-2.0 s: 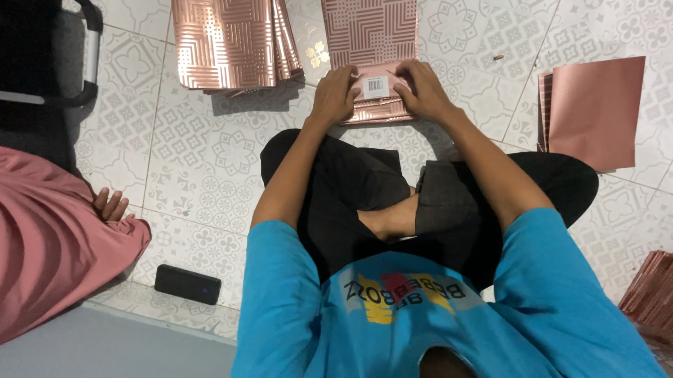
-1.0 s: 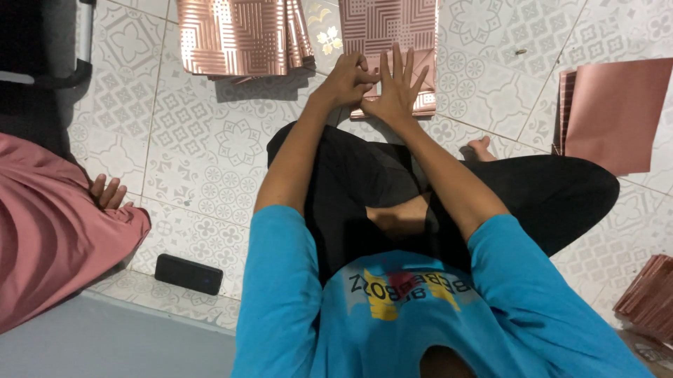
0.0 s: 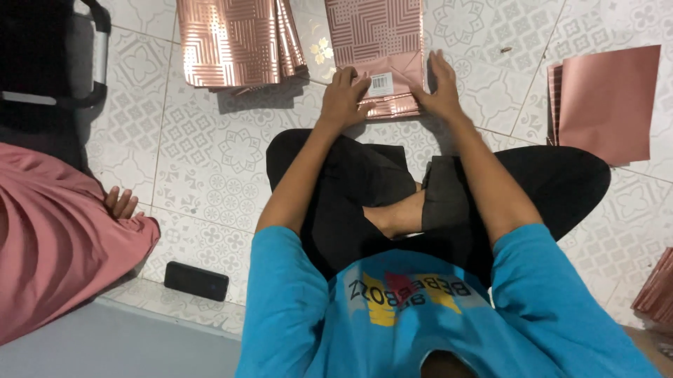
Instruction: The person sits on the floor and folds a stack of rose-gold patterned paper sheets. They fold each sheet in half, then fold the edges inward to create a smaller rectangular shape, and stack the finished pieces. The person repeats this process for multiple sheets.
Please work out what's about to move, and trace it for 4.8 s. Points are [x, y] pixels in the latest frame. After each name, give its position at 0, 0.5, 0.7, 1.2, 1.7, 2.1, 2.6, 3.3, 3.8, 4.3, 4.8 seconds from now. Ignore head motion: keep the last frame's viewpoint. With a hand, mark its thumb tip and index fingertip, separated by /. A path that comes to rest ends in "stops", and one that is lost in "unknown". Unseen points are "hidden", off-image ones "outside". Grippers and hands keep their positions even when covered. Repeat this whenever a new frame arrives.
folded rose-gold patterned paper bag with barcode: [376, 42] [363, 43] [359, 42] [361, 45] [406, 41] [395, 28] [339, 21] [382, 52] stops
stack of folded rose-gold paper bags: [389, 107] [389, 107] [389, 107] [389, 107] [389, 107] [389, 107] [374, 87] [385, 123] stops
left hand: [375, 105]/[369, 82] [402, 94]/[369, 62] [393, 84]/[389, 64] [383, 104]/[373, 85] [413, 90]/[407, 71] [366, 29]/[381, 28] [316, 52]/[314, 36] [365, 98]/[339, 74] [365, 123]/[358, 86] [364, 109]/[365, 86] [384, 95]/[374, 86]
right hand: [410, 84]/[432, 49] [400, 77]/[401, 66] [402, 76]/[402, 67] [391, 97]/[402, 84] [434, 68]/[460, 57] [398, 86]/[403, 66] [396, 87]/[408, 74] [416, 90]/[420, 86] [407, 121]/[408, 88] [406, 123]/[410, 92] [386, 95]/[394, 61]

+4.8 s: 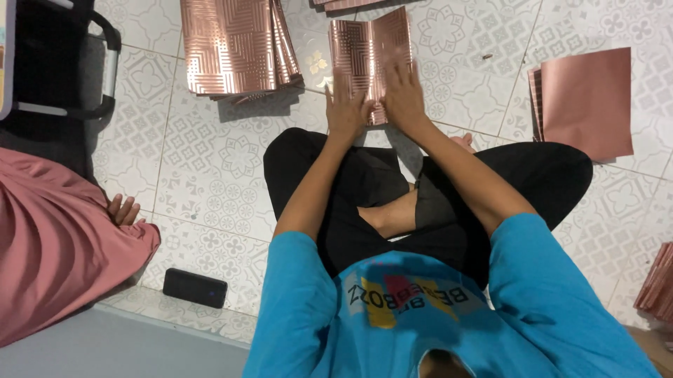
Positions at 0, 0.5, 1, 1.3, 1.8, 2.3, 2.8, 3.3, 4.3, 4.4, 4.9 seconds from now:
folded rose-gold patterned paper bag with barcode: [371, 65] [370, 68] [375, 70] [377, 70] [374, 71] [373, 69] [372, 74] [372, 76] [380, 91] stops
rose-gold patterned paper bag with striped side: hidden outside outside outside outside outside outside outside outside outside [420, 56]
left hand: [376, 100]/[366, 93] [369, 94]/[370, 74] [375, 90]/[372, 66] [378, 92]/[373, 67] [375, 97]/[376, 73] [384, 102]/[378, 73] [398, 102]/[384, 68] [393, 89]/[386, 69] [371, 30]/[365, 16] [376, 15]/[348, 3] [344, 60]/[319, 31]
right hand: [378, 101]/[384, 69] [369, 96]/[368, 71] [379, 97]/[370, 70] [376, 92]/[371, 68] [376, 90]/[372, 67] [382, 82]/[376, 61] outside outside outside [413, 31]/[435, 23] [513, 35]/[515, 25]

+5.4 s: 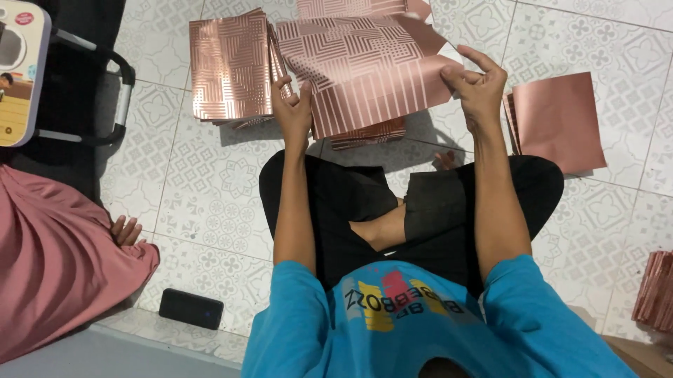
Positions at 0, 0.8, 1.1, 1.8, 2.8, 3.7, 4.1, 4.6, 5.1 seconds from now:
rose-gold patterned paper bag with striped side: [368, 71] [367, 80] [369, 81] [373, 83] [372, 60] [364, 63] [373, 51] [392, 95] [390, 109]
left hand: [306, 82]/[293, 78] [305, 100]/[298, 91] [317, 112]/[293, 89] [317, 113]/[309, 94] [321, 83]/[293, 61] [325, 86]/[303, 78] [322, 65]/[291, 49] [383, 84]/[375, 73] [386, 86]/[379, 85]
right hand: [443, 67]/[455, 48] [435, 86]/[451, 70] [440, 83]/[450, 69] [447, 81]/[445, 65] [447, 55]/[458, 38] [374, 102]/[373, 86] [382, 66]/[383, 63] [394, 83]/[399, 74] [391, 81]/[390, 81]

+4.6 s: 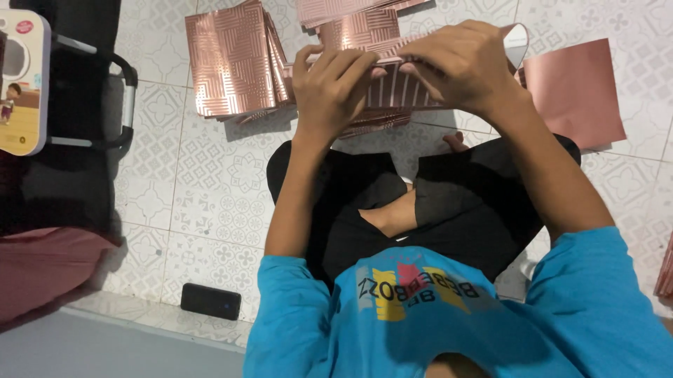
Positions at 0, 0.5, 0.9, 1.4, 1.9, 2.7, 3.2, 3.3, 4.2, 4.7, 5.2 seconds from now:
rose-gold patterned paper bag with striped side: [394, 79] [394, 93] [392, 83] [399, 79] [396, 89] [369, 88] [362, 56] [361, 43] [395, 47] [387, 47] [385, 44]
left hand: [385, 68]/[376, 57] [388, 70]/[380, 69] [344, 74]/[348, 78] [341, 83]/[342, 75] [358, 85]/[370, 68] [352, 77]/[363, 62] [340, 49]/[349, 28] [354, 41]/[332, 49] [356, 74]/[348, 51] [336, 87]/[324, 70] [338, 87]/[330, 67]
right hand: [396, 66]/[401, 56] [393, 64]/[393, 64] [410, 50]/[410, 55] [400, 57]/[393, 60] [383, 68]/[381, 68] [423, 51]/[429, 55] [435, 46]/[481, 49] [438, 36]/[490, 45] [462, 56]/[449, 12] [448, 44]/[454, 27] [467, 28]/[458, 37]

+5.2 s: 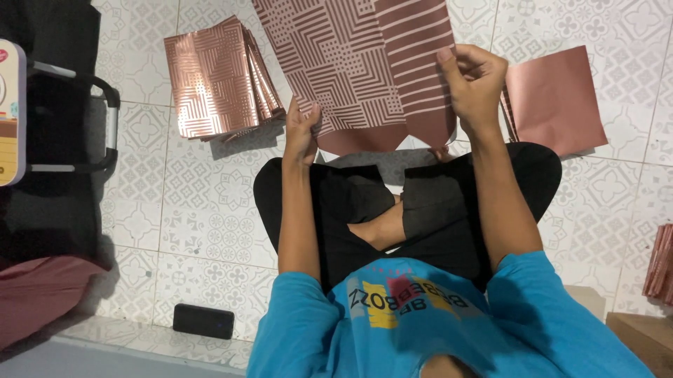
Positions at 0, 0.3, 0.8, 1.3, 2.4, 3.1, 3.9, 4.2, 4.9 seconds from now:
rose-gold patterned paper bag with striped side: [363, 63] [360, 63] [368, 66] [367, 63] [388, 108] [392, 109] [389, 110] [389, 110] [359, 113]
left hand: [319, 105]/[311, 85] [317, 108]/[309, 89] [317, 90]/[306, 76] [327, 99]/[305, 84] [355, 102]/[352, 113] [360, 104]/[364, 96] [340, 108]/[345, 107] [345, 104]/[350, 103] [286, 100]/[296, 99]
right hand: [441, 50]/[433, 57] [445, 49]/[439, 51] [442, 36]/[439, 47] [442, 37]/[435, 45] [384, 86]/[389, 86] [371, 89]/[373, 90] [376, 92]/[374, 93] [364, 94]/[359, 95] [399, 69]/[402, 72]

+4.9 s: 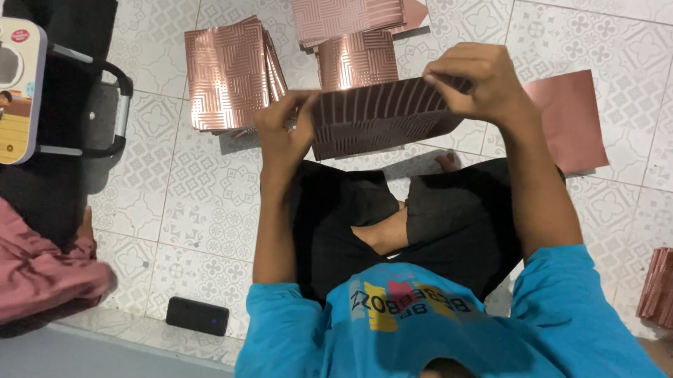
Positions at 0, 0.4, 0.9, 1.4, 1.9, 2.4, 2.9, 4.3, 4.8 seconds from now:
rose-gold patterned paper bag with striped side: [381, 116] [372, 118] [362, 117] [314, 119] [327, 83] [367, 62] [350, 89] [377, 88] [379, 95]
left hand: [312, 98]/[322, 97] [377, 94]/[371, 95] [357, 89]/[350, 94] [317, 110]/[339, 87] [407, 68]/[402, 50] [284, 114]/[297, 111] [314, 119]/[323, 111] [347, 113]/[357, 106] [352, 117]/[358, 109]
right hand: [423, 77]/[425, 80] [386, 96]/[384, 96] [413, 91]/[412, 95] [459, 77]/[450, 79] [409, 79]/[403, 75] [460, 72]/[456, 79] [434, 105]/[440, 67] [413, 95]/[455, 69] [438, 80]/[435, 79]

